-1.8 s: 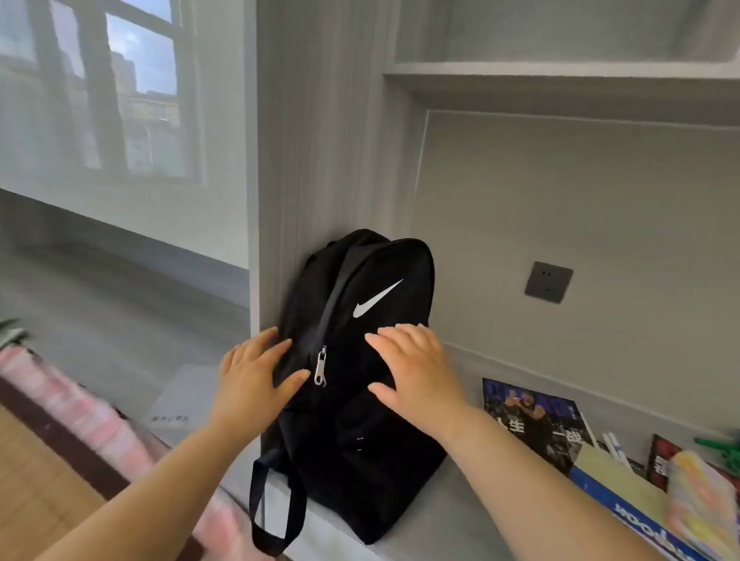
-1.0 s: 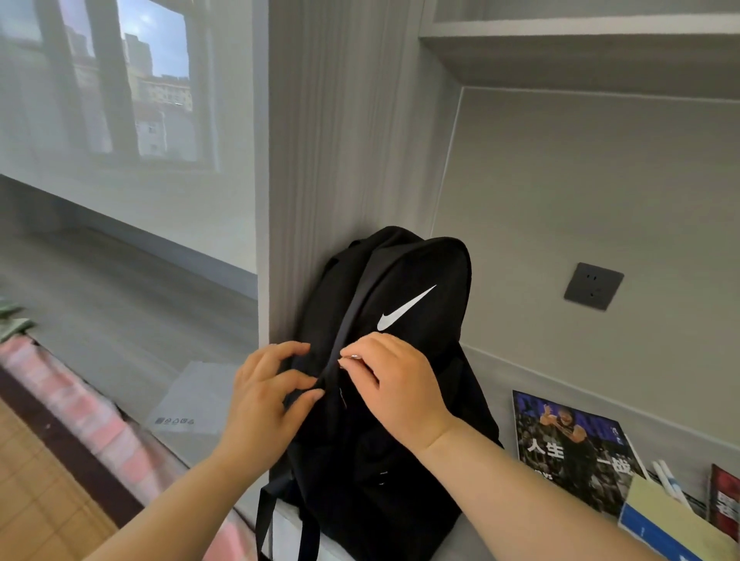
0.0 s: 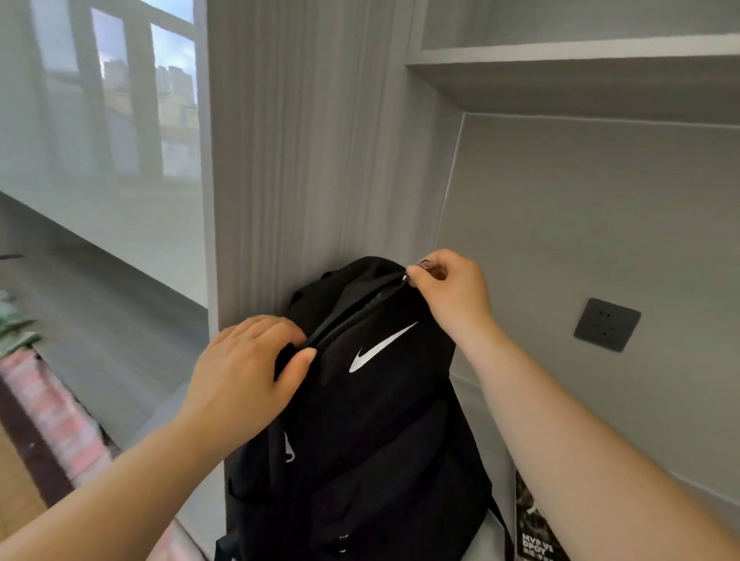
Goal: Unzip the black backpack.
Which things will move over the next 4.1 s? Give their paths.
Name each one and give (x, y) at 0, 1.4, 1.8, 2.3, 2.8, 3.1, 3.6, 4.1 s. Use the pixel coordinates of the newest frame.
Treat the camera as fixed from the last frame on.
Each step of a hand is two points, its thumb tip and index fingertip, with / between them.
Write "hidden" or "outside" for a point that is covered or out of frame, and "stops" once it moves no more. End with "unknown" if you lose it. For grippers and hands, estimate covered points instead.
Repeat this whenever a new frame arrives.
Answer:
black Nike backpack: (358, 422) (366, 404) (359, 406) (361, 420) (361, 433) (362, 442) (363, 446) (360, 439)
left hand: (317, 352)/(305, 353) (408, 285)/(395, 285) (425, 276)/(414, 262) (341, 302)/(350, 292) (375, 325)/(346, 307) (344, 312)/(326, 311) (358, 323)/(346, 276) (328, 368)/(297, 393)
right hand: (406, 263)/(411, 276) (453, 318)/(461, 330) (447, 355)/(448, 363) (384, 316)/(378, 299) (443, 382)/(429, 381) (486, 556)/(471, 542) outside/(418, 521) (349, 431)/(347, 408)

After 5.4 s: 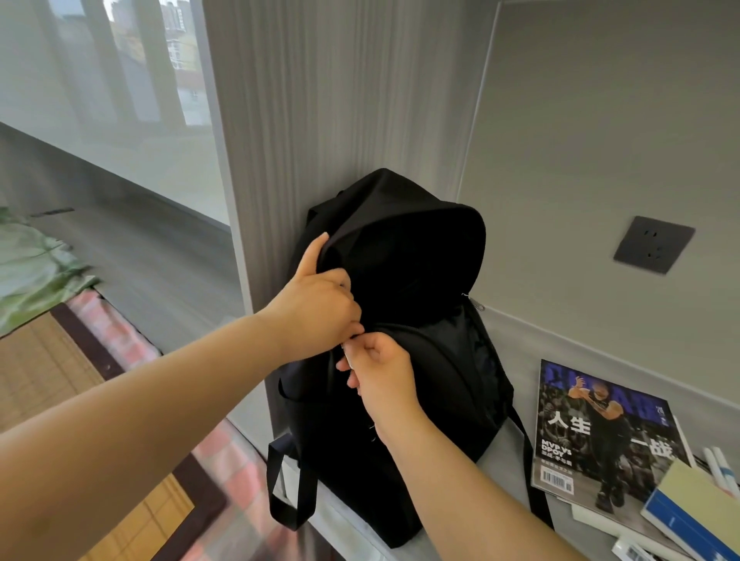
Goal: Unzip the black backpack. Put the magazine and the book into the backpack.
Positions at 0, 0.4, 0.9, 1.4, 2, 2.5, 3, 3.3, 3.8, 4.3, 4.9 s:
black Nike backpack: (393, 347) (398, 345) (390, 351) (387, 343) (368, 321) stops
NBA magazine with purple title: (601, 440) (601, 440) (601, 440) (601, 440) (601, 440) (612, 444) (598, 445) (604, 453) (598, 453) (597, 401) (582, 412)
orange and blue book: (619, 530) (619, 530) (619, 530) (619, 530) (619, 530) (619, 530) (619, 530) (619, 530) (602, 526) hidden hidden
yellow and blue notebook: (696, 515) (696, 515) (696, 515) (696, 515) (696, 515) (715, 547) outside stops
left hand: (367, 319)/(344, 323) (339, 291)/(322, 296) (314, 364)/(332, 339) (345, 375)/(352, 369) (576, 454)/(581, 439) (584, 489)/(563, 451) (566, 431)/(554, 419) (567, 417)/(572, 421) (589, 425)/(568, 420) (569, 386)/(574, 375) (540, 419)/(558, 401)
right hand: (341, 336)/(340, 352) (333, 377)/(337, 394) (401, 394)/(400, 373) (374, 465)/(376, 449) (723, 539)/(724, 515) (676, 503)/(683, 459) (696, 465)/(696, 452) (668, 445)/(672, 455) (664, 437)/(666, 447) (648, 394)/(642, 377) (642, 434)/(649, 406)

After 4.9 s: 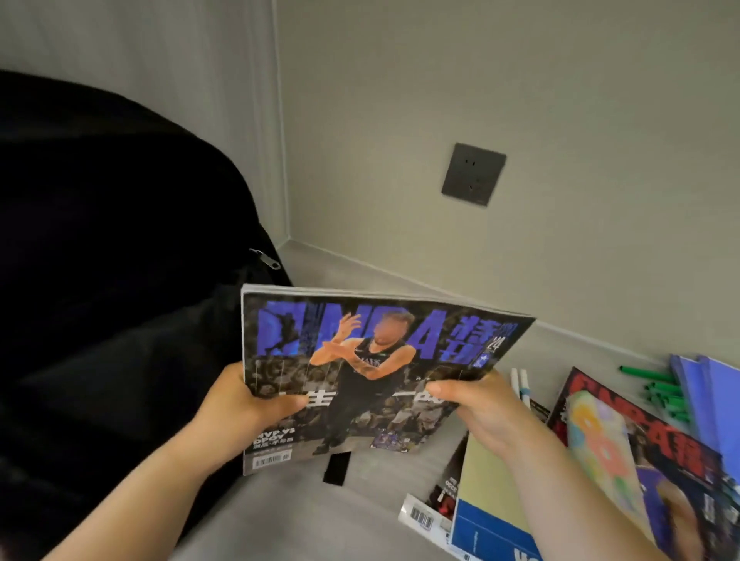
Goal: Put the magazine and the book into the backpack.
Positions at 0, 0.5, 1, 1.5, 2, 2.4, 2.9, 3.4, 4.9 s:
NBA magazine with purple title: (368, 376) (355, 372) (359, 367) (343, 365) (334, 364) (316, 373) (307, 354) (372, 281) (236, 19)
orange and blue book: hidden hidden hidden (431, 292) (424, 297) (482, 337) (473, 379) (364, 388) (166, 239)
left hand: (306, 399)/(310, 380) (303, 381)/(302, 358) (304, 361)/(305, 346) (289, 349)/(295, 339) (286, 343)/(294, 336) (259, 342)/(273, 341) (288, 319)/(299, 319) (333, 371)/(333, 346) (103, 276)/(97, 240)
right hand: (420, 391)/(420, 364) (395, 397)/(400, 375) (417, 367)/(401, 349) (455, 369)/(402, 343) (392, 364)/(389, 362) (494, 332)/(499, 326) (527, 363)/(526, 349) (409, 380)/(410, 373) (313, 275)/(315, 239)

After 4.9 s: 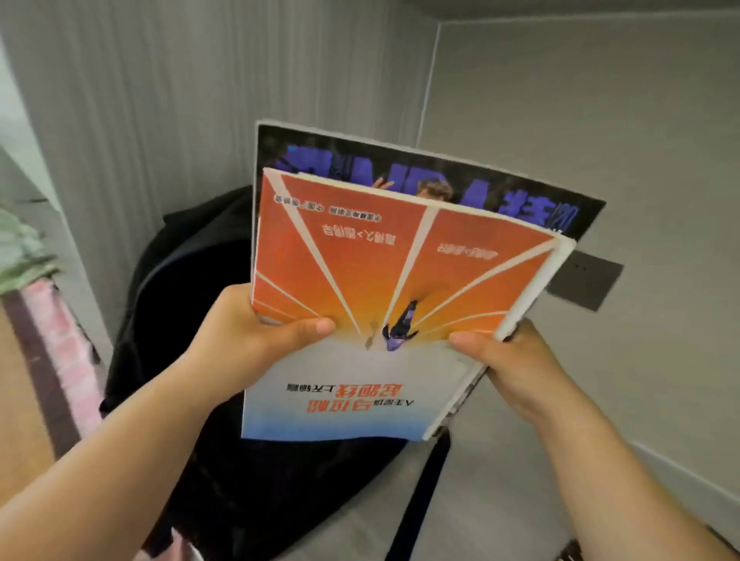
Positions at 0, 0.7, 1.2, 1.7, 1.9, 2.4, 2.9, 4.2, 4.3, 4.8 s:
black Nike backpack: (237, 428) (237, 428) (263, 394) (274, 404) (277, 399) (281, 397) (290, 393) (365, 420) stops
NBA magazine with purple title: (422, 179) (277, 216) (304, 225) (283, 214) (292, 216) (242, 261) (255, 284) hidden hidden hidden
orange and blue book: (382, 318) (258, 295) (283, 286) (273, 285) (277, 286) (254, 326) (269, 339) hidden hidden hidden
left hand: (326, 329)/(334, 309) (237, 316)/(221, 301) (222, 375)/(207, 333) (201, 453)/(202, 440) (235, 409)/(219, 373) (243, 417)/(239, 422) (268, 415)/(261, 387) outside outside outside
right hand: (437, 352)/(446, 325) (322, 303)/(328, 276) (342, 287)/(347, 268) (337, 283)/(343, 268) (341, 284)/(347, 268) (320, 335)/(319, 316) (336, 342)/(345, 318) outside outside outside

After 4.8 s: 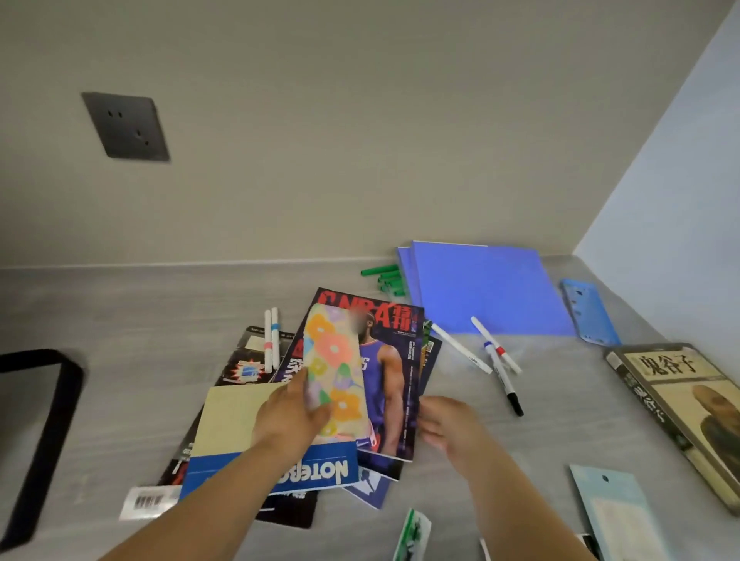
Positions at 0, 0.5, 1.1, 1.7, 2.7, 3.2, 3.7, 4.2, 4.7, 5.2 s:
stack of magazines with Clippers cover: (372, 372) (372, 373) (367, 355) (399, 326) (122, 339) outside outside outside outside hidden
floral pencil case: (335, 370) (337, 378) (277, 377) (282, 375) (240, 384) (204, 392) stops
left hand: (332, 398)/(304, 366) (318, 407)/(306, 368) (258, 411)/(245, 376) (260, 406)/(250, 369) (9, 364)/(6, 341) outside outside outside unknown
right hand: (417, 405)/(412, 402) (386, 369)/(390, 377) (393, 357)/(396, 344) (423, 303)/(430, 301) (193, 365)/(182, 333) outside outside outside outside unknown

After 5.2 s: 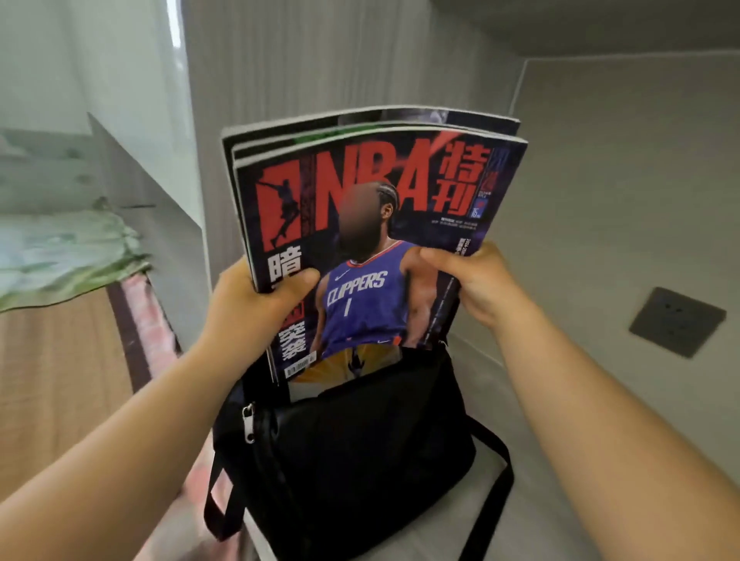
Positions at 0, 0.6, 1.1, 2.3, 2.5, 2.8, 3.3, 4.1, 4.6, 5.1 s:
black Nike backpack: (353, 434) (350, 437) (356, 404) (399, 431) stops
stack of magazines with Clippers cover: (364, 249) (359, 274) (346, 351) hidden hidden hidden hidden hidden hidden hidden
left hand: (312, 269)/(309, 250) (319, 467)/(317, 454) (339, 454)/(340, 429) outside outside outside outside outside outside outside
right hand: (417, 258)/(415, 250) (396, 281)/(395, 267) (390, 358)/(383, 342) outside outside outside outside outside outside outside

